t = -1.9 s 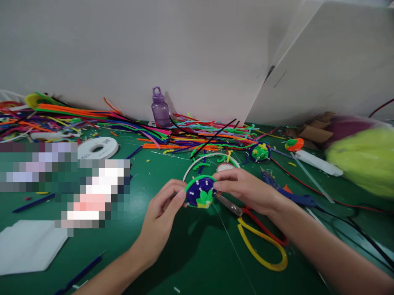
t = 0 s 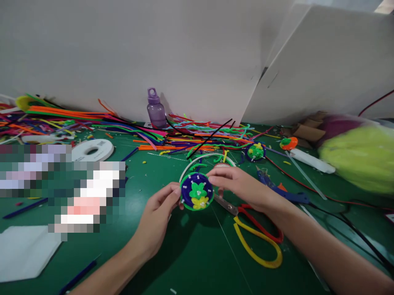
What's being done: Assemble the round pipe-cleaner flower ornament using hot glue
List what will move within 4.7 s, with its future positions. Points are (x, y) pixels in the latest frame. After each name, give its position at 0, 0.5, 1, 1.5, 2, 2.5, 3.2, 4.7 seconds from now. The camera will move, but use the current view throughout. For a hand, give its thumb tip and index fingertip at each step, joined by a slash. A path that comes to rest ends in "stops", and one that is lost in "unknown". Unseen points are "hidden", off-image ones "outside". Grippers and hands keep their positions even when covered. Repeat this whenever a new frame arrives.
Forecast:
round blue and green pipe-cleaner flower ornament: (197, 192) (199, 182) (198, 184) (198, 188) (198, 189) (197, 195) (202, 195) (207, 206)
blue hot glue gun: (279, 190) (279, 190) (279, 190) (279, 190) (279, 190) (279, 190) (279, 190) (282, 208)
left hand: (181, 187)/(185, 198) (187, 194)/(188, 201) (187, 195)/(186, 202) (180, 192)/(186, 197) (181, 190)/(185, 196) (179, 188)/(183, 198) (189, 196)/(192, 201) (196, 205)/(195, 208)
right hand: (209, 179)/(207, 185) (210, 175)/(211, 179) (209, 178)/(211, 182) (209, 182)/(206, 183) (211, 184)/(210, 186) (209, 182)/(211, 192) (289, 187)/(268, 177) (297, 229)/(257, 220)

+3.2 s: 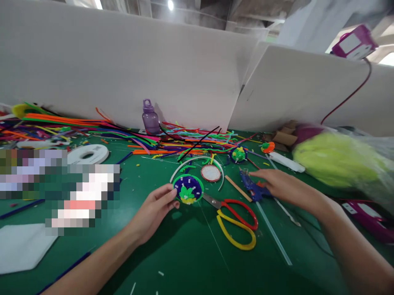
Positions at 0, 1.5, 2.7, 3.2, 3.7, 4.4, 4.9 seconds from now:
round blue and green pipe-cleaner flower ornament: (188, 189) (192, 199) (207, 227) (207, 231) (210, 231) (207, 218) (191, 199)
blue hot glue gun: (254, 188) (246, 193) (232, 195) (229, 196) (228, 197) (248, 195) (248, 208)
left hand: (177, 190)/(179, 194) (182, 197)/(182, 200) (203, 222)/(204, 228) (204, 230)/(203, 233) (201, 230)/(212, 233) (194, 219)/(202, 220) (183, 203)/(187, 199)
right hand: (262, 183)/(247, 176) (253, 206)/(230, 206) (217, 218)/(219, 218) (217, 222)/(217, 221) (215, 222)/(216, 222) (225, 207)/(227, 210) (229, 217)/(238, 224)

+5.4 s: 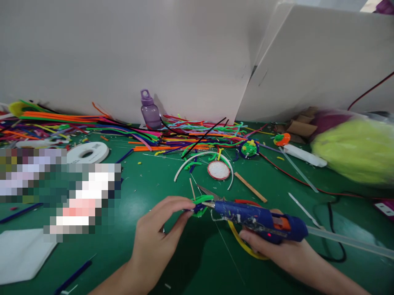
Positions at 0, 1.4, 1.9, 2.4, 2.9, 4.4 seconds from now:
right hand: (240, 229)/(249, 218) (245, 227)/(253, 219) (244, 227)/(250, 217) (243, 226)/(249, 214) (244, 222)/(249, 214) (242, 222)/(256, 234)

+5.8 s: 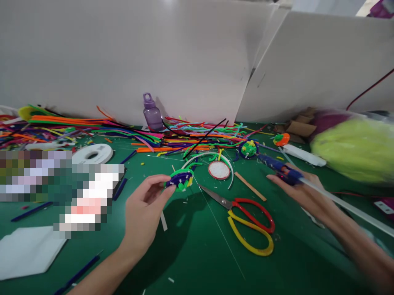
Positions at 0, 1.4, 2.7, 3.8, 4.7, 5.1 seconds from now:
round blue and green pipe-cleaner flower ornament: (180, 179) (189, 197) stops
blue hot glue gun: (282, 170) hidden (270, 187) stops
flat wooden stick: (251, 186) (214, 167) (198, 189) (200, 187) (196, 193) (203, 184)
left hand: (174, 188)/(169, 181) (182, 197)/(186, 191) (182, 200)/(187, 196) (182, 197)/(184, 191) (184, 198)/(187, 192) (183, 197)/(183, 188)
right hand: (269, 177)/(279, 176) (222, 173)/(219, 175) (204, 198)/(207, 203) (206, 197)/(211, 201) (202, 203)/(205, 205) (209, 194)/(210, 196)

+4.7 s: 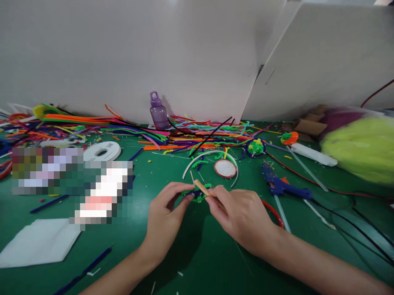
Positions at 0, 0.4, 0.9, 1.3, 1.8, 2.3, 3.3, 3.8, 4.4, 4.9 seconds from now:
flat wooden stick: (204, 189) (211, 181) (206, 185) (205, 188) (207, 185) (207, 186) (210, 181) (207, 185) (218, 168) (225, 174)
left hand: (192, 194)/(195, 188) (191, 193)/(191, 184) (190, 195)/(191, 188) (191, 194)/(191, 187) (193, 194)/(192, 184) (193, 195)/(193, 186) (192, 194)/(192, 189) (190, 195)/(193, 190) (195, 213)/(209, 212) (195, 211)/(209, 213)
right hand: (210, 199)/(213, 201) (217, 191)/(218, 193) (212, 197)/(214, 199) (212, 197)/(214, 200) (215, 195)/(218, 199) (214, 196)/(217, 199) (216, 191)/(216, 191) (215, 193)/(213, 194) (221, 171)/(225, 178) (217, 183)/(221, 189)

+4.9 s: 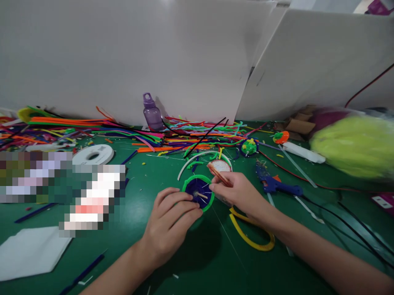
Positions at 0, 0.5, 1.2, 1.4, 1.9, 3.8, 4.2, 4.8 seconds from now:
round blue and green pipe-cleaner flower ornament: (198, 193) (200, 193) (195, 193) (195, 196) (203, 200) (189, 192) (191, 188) (198, 193)
flat wooden stick: (219, 175) (220, 176) (217, 183) (218, 184) (219, 178) hidden (207, 201) (209, 174)
left hand: (190, 213)/(203, 215) (188, 193)/(185, 200) (185, 190)/(179, 205) (186, 191)/(183, 203) (187, 191)/(194, 203) (184, 188)/(185, 190) (182, 184)/(185, 187) (188, 188)/(192, 193)
right hand: (211, 185)/(215, 190) (214, 185)/(217, 191) (208, 200)/(205, 180) (213, 192)/(206, 192) (209, 186)/(216, 196) unknown

